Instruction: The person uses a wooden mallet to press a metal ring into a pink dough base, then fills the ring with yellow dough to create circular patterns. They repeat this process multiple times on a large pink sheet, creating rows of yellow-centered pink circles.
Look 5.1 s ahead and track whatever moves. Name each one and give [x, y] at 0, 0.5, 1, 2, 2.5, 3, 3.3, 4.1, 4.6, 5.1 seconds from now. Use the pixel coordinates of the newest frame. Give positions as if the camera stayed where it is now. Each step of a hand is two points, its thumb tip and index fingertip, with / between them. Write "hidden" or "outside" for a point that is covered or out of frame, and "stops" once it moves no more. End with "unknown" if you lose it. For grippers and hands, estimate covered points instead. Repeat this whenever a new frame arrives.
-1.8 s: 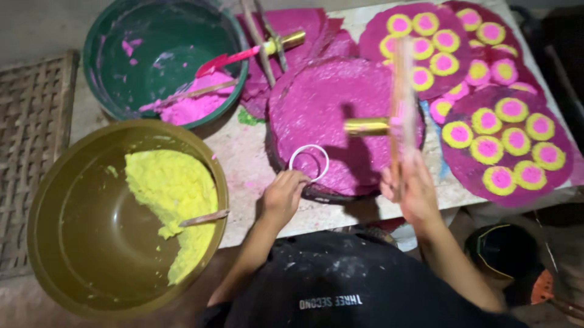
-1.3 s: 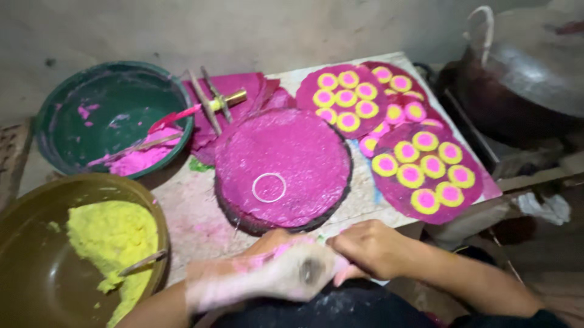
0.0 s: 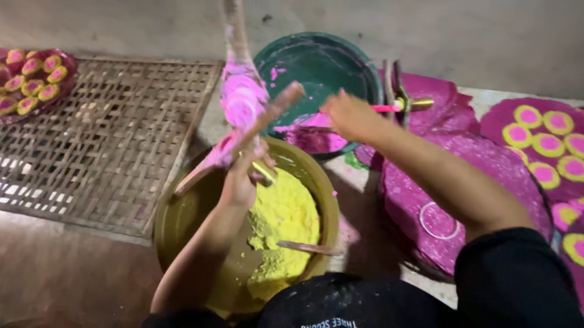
wooden dough press with brass nozzle and pink stains: [243, 132] [237, 89] [247, 95] [295, 144] [274, 191] [252, 202] [286, 207] [237, 189] [248, 165] [249, 138]
wooden spatula with pink stains: [306, 129] [331, 118] [299, 118] [371, 146] [340, 192] [336, 193] [313, 206] [304, 184] [304, 168] [285, 171]
left hand: [258, 154]/[263, 152] [246, 104]/[247, 104] [260, 107]/[260, 106] [314, 168]/[316, 126] [290, 191]/[286, 168] [281, 212]/[286, 200] [302, 208]/[305, 200] [259, 190]/[246, 171] [255, 159]/[224, 132] [237, 147]/[223, 124]
right hand: [334, 122]/[322, 116] [352, 123]/[344, 114] [318, 115]/[313, 115] [406, 134]/[393, 139] [397, 203]/[375, 193] [406, 197]/[391, 187] [334, 220]/[320, 205] [348, 207]/[334, 182] [327, 196]/[317, 174] [322, 178]/[305, 160]

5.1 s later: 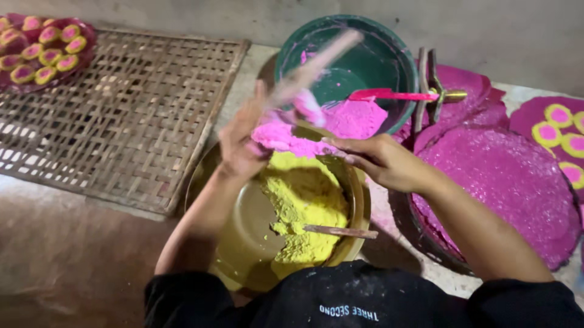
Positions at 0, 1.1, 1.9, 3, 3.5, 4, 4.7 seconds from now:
wooden dough press with brass nozzle and pink stains: [278, 114] [469, 270] [567, 229] [503, 197] [555, 218] outside outside
white ring mold: [466, 222] [466, 222] [466, 222] [466, 222] [466, 222] [458, 227] [425, 183]
wooden spatula with pink stains: [315, 147] [395, 123] stops
round tray lined with magenta mesh: [495, 196] [495, 196] [495, 196] [495, 196] [495, 196] [495, 196] [473, 203]
left hand: [267, 122]/[254, 98] [470, 281]/[473, 259] [464, 167]/[490, 165] [428, 146]/[440, 153] [451, 179]/[463, 164] [467, 246]/[458, 200] [411, 178]/[390, 158]
right hand: [352, 155]/[337, 137] [514, 300]/[529, 284] outside/[580, 274] [538, 218]/[532, 233] outside/[583, 268] outside outside

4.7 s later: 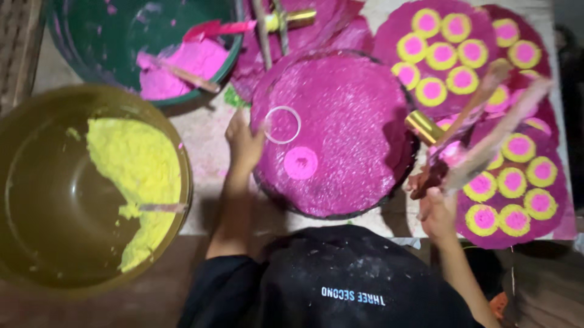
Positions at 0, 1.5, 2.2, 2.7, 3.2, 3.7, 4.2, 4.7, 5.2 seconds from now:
wooden dough press with brass nozzle and pink stains: [456, 150] [505, 166] [394, 134] [336, 127] [337, 129] [322, 131] [363, 100] [449, 141] [334, 244]
white ring mold: [282, 125] [317, 145] [322, 150] [322, 150] [322, 150] [322, 150] [322, 150] [323, 144] [321, 105]
round tray lined with magenta mesh: [333, 133] [355, 133] [361, 133] stops
left hand: [266, 123]/[240, 106] [303, 140]/[301, 131] [307, 106]/[317, 90] [241, 86]/[268, 96] [255, 93]/[275, 105] [237, 90]/[259, 103] [315, 118]/[307, 98] [325, 166]/[322, 114] [341, 225]/[351, 214]
right hand: [433, 191]/[424, 177] [477, 201]/[473, 181] [422, 171]/[398, 181] [365, 132]/[379, 162] [362, 136]/[377, 152] [347, 138]/[361, 158] [393, 112]/[389, 125] [472, 177]/[431, 169] [386, 260]/[404, 216]

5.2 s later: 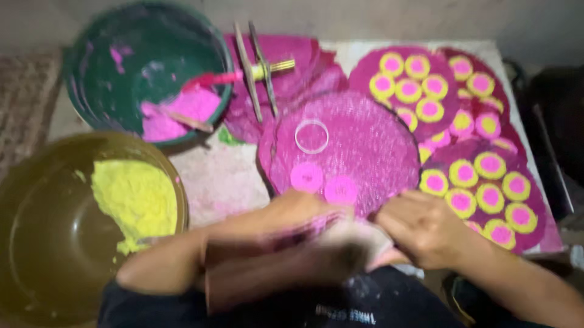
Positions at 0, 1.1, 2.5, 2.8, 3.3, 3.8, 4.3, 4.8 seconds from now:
wooden dough press with brass nozzle and pink stains: [324, 251] [75, 150] [80, 81] [117, 117] [149, 176] [187, 194] [207, 177] [169, 158]
wooden spatula with pink stains: [181, 118] [181, 118] [212, 133] [206, 101] [182, 163] [229, 184] [223, 172] [218, 162]
left hand: [330, 234]/[339, 224] [107, 181]/[120, 174] [102, 93]/[105, 96] [124, 118]/[125, 112] [163, 178]/[158, 157] [195, 189]/[191, 168] [217, 170]/[214, 153] [173, 147]/[155, 134]
right hand: [370, 258]/[382, 216] [130, 97]/[111, 50] [217, 134]/[207, 126] [223, 96]/[209, 94] [187, 186]/[155, 176] [238, 200]/[222, 188] [247, 180]/[234, 170] [233, 183]/[212, 161]

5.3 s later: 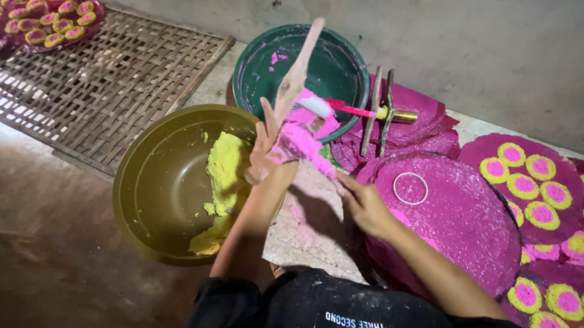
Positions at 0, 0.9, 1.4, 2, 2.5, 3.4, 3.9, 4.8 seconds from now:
wooden dough press with brass nozzle and pink stains: [285, 137] [359, 179] [395, 276] [471, 248] [543, 278] [504, 268] [465, 236] [435, 215]
white ring mold: [411, 189] [411, 189] [411, 189] [411, 189] [411, 189] [413, 222] [405, 218] [405, 218]
wooden spatula with pink stains: [324, 166] [353, 123] stops
round tray lined with magenta mesh: [440, 228] [440, 228] [440, 228] [440, 228] [440, 222] [447, 215] stops
left hand: [289, 132]/[274, 103] [346, 225]/[356, 220] [386, 280]/[391, 250] [410, 222]/[431, 198] [381, 215]/[372, 195] [394, 229]/[399, 215] [411, 173]/[425, 160] [384, 160]/[392, 159]
right hand: [345, 187]/[337, 166] [430, 144]/[368, 112] [452, 327]/[443, 319] [489, 323]/[462, 274] outside/[506, 302] outside/[478, 291] [521, 279]/[480, 292] [463, 234]/[461, 275]

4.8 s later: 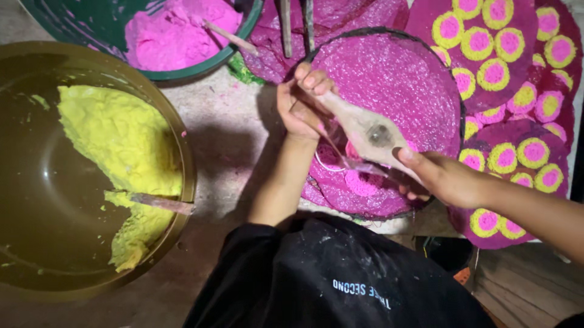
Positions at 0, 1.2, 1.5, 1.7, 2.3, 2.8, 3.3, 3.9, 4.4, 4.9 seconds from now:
wooden dough press with brass nozzle and pink stains: [367, 138] [481, 137] [505, 138] [516, 147] [476, 140] [373, 126] [353, 121] [340, 119] [401, 80] [469, 100]
white ring mold: [332, 153] [338, 153] [345, 101] [345, 91] [334, 128] [330, 137] [330, 137] [330, 137] [330, 137] [345, 98]
round tray lined with magenta mesh: [379, 123] [379, 123] [379, 123] [383, 126] [391, 134] stops
left hand: [290, 82]/[300, 79] [333, 179]/[343, 119] [341, 133]/[339, 67] [318, 103]/[295, 55] [324, 152]/[324, 148] [274, 59]/[307, 69] [271, 73]/[289, 82] [259, 65]/[277, 77] [333, 106]/[319, 68] [339, 123]/[336, 59]
right hand: [399, 152]/[401, 188] [537, 188]/[454, 169] [552, 194]/[459, 167] [560, 201]/[470, 167] [519, 192]/[442, 166] [406, 131]/[394, 170] [385, 130]/[395, 158] [370, 129]/[379, 156] [440, 104]/[423, 126] [503, 139]/[439, 135]

